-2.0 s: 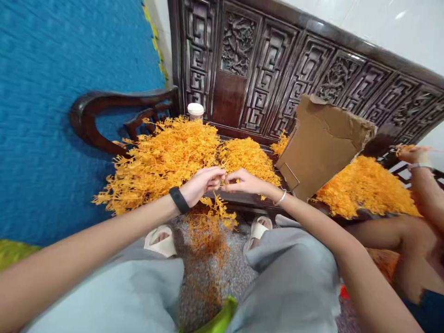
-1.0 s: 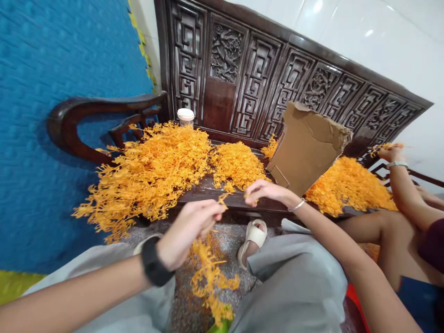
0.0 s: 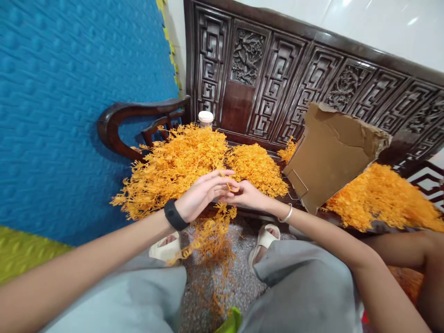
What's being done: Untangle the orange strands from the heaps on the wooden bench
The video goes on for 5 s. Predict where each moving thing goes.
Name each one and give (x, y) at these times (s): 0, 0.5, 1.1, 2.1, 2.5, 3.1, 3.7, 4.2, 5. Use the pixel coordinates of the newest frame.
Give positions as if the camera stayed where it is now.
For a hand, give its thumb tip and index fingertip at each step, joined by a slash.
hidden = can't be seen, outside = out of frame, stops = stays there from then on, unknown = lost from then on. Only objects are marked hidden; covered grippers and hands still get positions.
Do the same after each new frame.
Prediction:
orange branching plastic strand: (216, 220) (226, 212) (231, 209) (220, 211) (215, 209) (219, 201) (217, 213) (217, 214) (216, 207)
left hand: (231, 180)/(237, 174) (225, 170)/(222, 171) (235, 182)/(240, 178) (232, 184)/(232, 184) (234, 182)/(229, 189) (230, 184)/(225, 198) (233, 180)/(226, 191) (228, 180)/(224, 190) (226, 168)/(225, 182)
right hand: (220, 203)/(227, 204) (237, 176)/(233, 185) (240, 182)/(237, 190) (231, 197)/(237, 200) (243, 191)/(251, 191) (250, 185)/(254, 187) (267, 171)/(265, 171) (274, 178)/(275, 179) (229, 191)/(233, 190)

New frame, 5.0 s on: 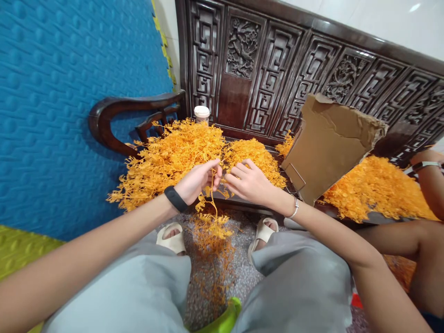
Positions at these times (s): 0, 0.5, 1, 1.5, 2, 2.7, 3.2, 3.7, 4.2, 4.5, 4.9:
orange branching plastic strand: (212, 200) (211, 208) (215, 211) (212, 202) (206, 196) (206, 198) (224, 216) (207, 207) (207, 198) stops
left hand: (220, 161)/(220, 175) (233, 165)/(230, 178) (229, 169)/(227, 182) (214, 165)/(215, 177) (207, 157)/(206, 168) (208, 159)/(207, 170) (236, 179)/(235, 190) (218, 171)/(215, 184) (215, 167)/(211, 177) stops
right hand: (225, 185)/(229, 183) (249, 160)/(250, 168) unknown

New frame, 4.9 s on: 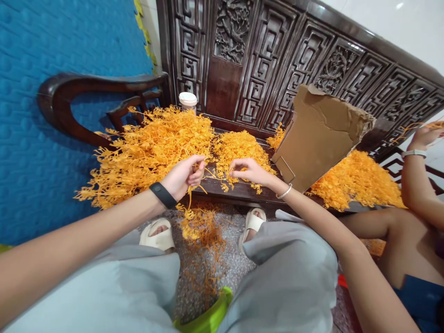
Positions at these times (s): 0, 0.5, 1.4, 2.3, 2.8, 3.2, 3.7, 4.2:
orange branching plastic strand: (194, 191) (198, 197) (193, 187) (189, 189) (204, 220) (199, 207) (196, 198) (196, 199)
left hand: (205, 159)/(201, 169) (219, 166)/(212, 178) (198, 148)/(191, 160) (197, 145)/(190, 156) (230, 180)/(225, 191) (219, 171)/(210, 187) (208, 161)/(203, 175) (213, 164)/(208, 176)
right hand: (231, 176)/(232, 177) (246, 152)/(247, 158) (234, 174)/(227, 170) (231, 175)/(231, 173) (254, 167)/(251, 165) (272, 171)/(272, 167) (230, 182)/(225, 194) (217, 185)/(216, 191)

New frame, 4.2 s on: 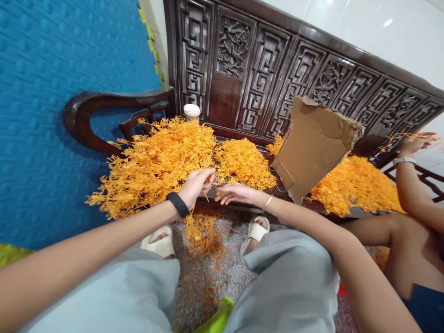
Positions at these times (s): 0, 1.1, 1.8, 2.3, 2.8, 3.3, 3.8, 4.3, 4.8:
orange branching plastic strand: (199, 203) (206, 206) (219, 190) (232, 198) (240, 180) (258, 165) (245, 171) (221, 172) (210, 187)
left hand: (215, 170)/(210, 182) (231, 179)/(225, 194) (234, 190)/(215, 205) (233, 210)/(236, 207) (230, 198)/(246, 189) (245, 230)/(247, 223) (232, 170)/(242, 178) (217, 163)/(215, 162) (224, 179)/(222, 174)
right hand: (219, 190)/(217, 196) (271, 174)/(270, 170) (243, 164)/(234, 185) unknown

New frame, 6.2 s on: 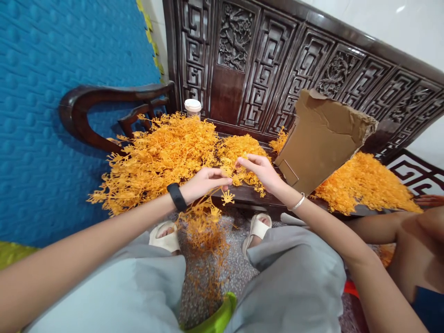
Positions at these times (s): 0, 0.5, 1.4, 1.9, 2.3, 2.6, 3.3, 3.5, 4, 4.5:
orange branching plastic strand: (210, 203) (206, 199) (207, 207) (201, 199) (203, 200) (211, 199) (226, 186) (231, 188) (231, 195) (218, 197)
left hand: (234, 181)/(230, 188) (234, 178)/(227, 184) (224, 195)/(218, 203) (217, 185)/(210, 194) (219, 183)/(213, 192) (226, 175)/(223, 181) (234, 157)/(233, 160) (238, 159)/(236, 161) (243, 174)/(244, 180) (235, 171)/(233, 177)
right hand: (238, 159)/(238, 167) (245, 157)/(245, 161) (254, 154)/(253, 150) (228, 179)/(222, 175) (221, 166)/(222, 171) (233, 158)/(232, 159) (241, 142)/(240, 138) (246, 138)/(244, 135) (255, 147)/(257, 143) (241, 164)/(237, 163)

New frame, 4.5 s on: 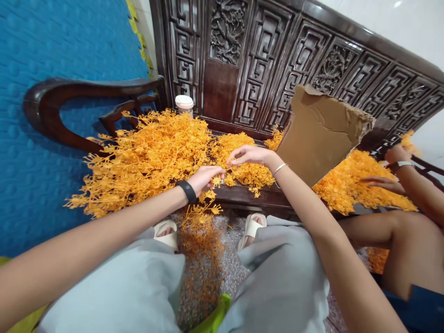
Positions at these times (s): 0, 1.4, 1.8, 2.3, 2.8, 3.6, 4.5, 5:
orange branching plastic strand: (207, 200) (210, 196) (209, 195) (224, 191) (232, 210) (219, 190) (223, 190) (223, 195)
left hand: (226, 172)/(224, 179) (217, 172)/(221, 174) (220, 170)/(220, 173) (225, 163)/(224, 165) (237, 174)/(236, 179) (221, 161)/(223, 162) (226, 161)/(224, 165) (237, 176)/(241, 178)
right hand: (233, 165)/(229, 164) (229, 156)/(229, 160) (233, 155)/(235, 155) (232, 147)/(232, 149) (258, 148)/(258, 146) (226, 154)/(226, 156) (235, 142)/(233, 144) (256, 150)/(257, 149)

